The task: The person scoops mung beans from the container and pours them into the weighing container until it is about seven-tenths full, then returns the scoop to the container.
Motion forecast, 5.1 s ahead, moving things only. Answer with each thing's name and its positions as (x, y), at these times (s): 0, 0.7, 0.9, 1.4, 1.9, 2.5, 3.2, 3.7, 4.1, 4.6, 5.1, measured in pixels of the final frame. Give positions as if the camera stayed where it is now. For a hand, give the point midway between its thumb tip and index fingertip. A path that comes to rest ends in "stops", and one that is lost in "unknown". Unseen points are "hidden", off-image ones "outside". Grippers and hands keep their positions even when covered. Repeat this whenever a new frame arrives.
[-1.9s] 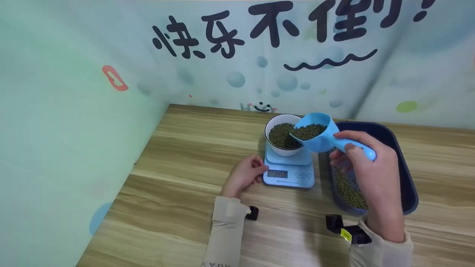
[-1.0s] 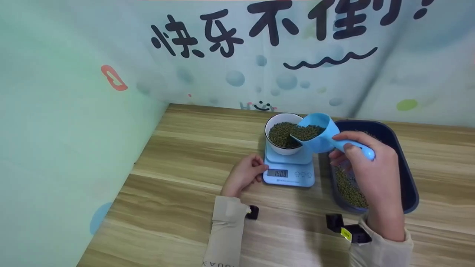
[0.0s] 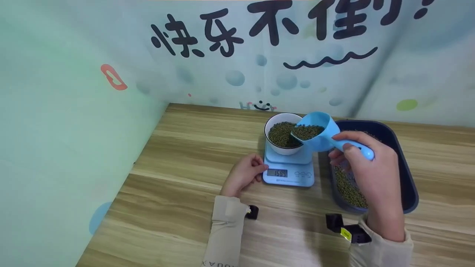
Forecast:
light blue plastic scoop: (323, 135) (323, 135) (323, 135) (319, 134) (316, 134) (313, 133) (312, 136) (314, 137) (313, 137) (321, 136) (325, 134)
right hand: (340, 135) (339, 135) (338, 136) (333, 136) (331, 138) (328, 137) (326, 140) (327, 140) (327, 141) (334, 141) (337, 139)

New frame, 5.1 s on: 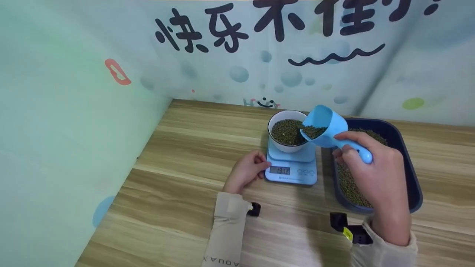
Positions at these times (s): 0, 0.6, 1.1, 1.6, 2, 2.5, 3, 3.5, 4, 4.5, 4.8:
light blue plastic scoop: (330, 131) (323, 130) (321, 132) (308, 129) (306, 124) (307, 124) (307, 121) (309, 119) (326, 118) (393, 170) (400, 179)
right hand: (341, 136) (334, 136) (331, 139) (320, 134) (317, 133) (319, 133) (320, 136) (323, 135) (356, 132) (439, 161) (439, 165)

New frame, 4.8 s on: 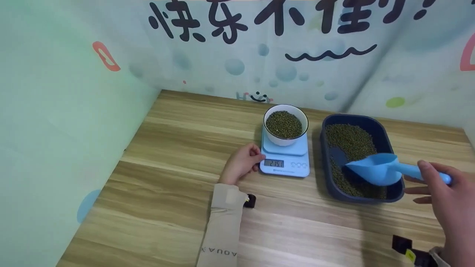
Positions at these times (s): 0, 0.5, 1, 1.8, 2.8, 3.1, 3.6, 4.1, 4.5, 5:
light blue plastic scoop: (387, 170) (365, 157) (354, 152) (350, 149) (352, 148) (353, 147) (354, 146) (357, 143) (363, 139) (367, 137)
right hand: (422, 157) (395, 158) (370, 171) (357, 164) (356, 166) (359, 167) (361, 167) (361, 166) (363, 160) (364, 158)

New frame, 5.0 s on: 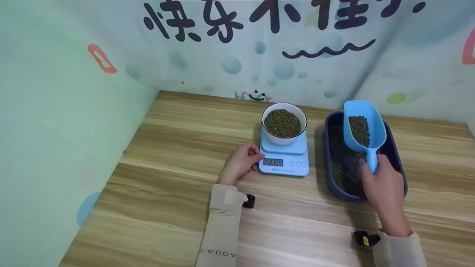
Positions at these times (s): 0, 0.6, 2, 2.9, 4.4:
light blue plastic scoop: (367, 134) (357, 136) (338, 117) (332, 117) (319, 117)
right hand: (365, 155) (358, 156) (358, 127) (358, 126) (346, 124)

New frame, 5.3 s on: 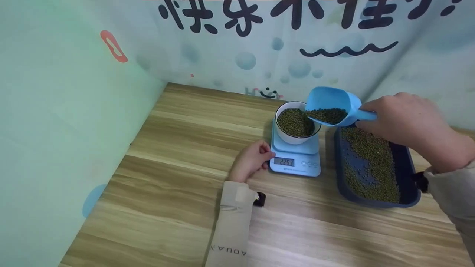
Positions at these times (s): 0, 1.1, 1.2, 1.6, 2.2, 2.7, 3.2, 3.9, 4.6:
light blue plastic scoop: (340, 109) (329, 106) (326, 107) (322, 114) (342, 115) (357, 130) (383, 145) (377, 156) (375, 157)
right hand: (368, 119) (352, 117) (352, 116) (347, 124) (369, 128) (382, 146) (389, 161) (380, 169) (377, 174)

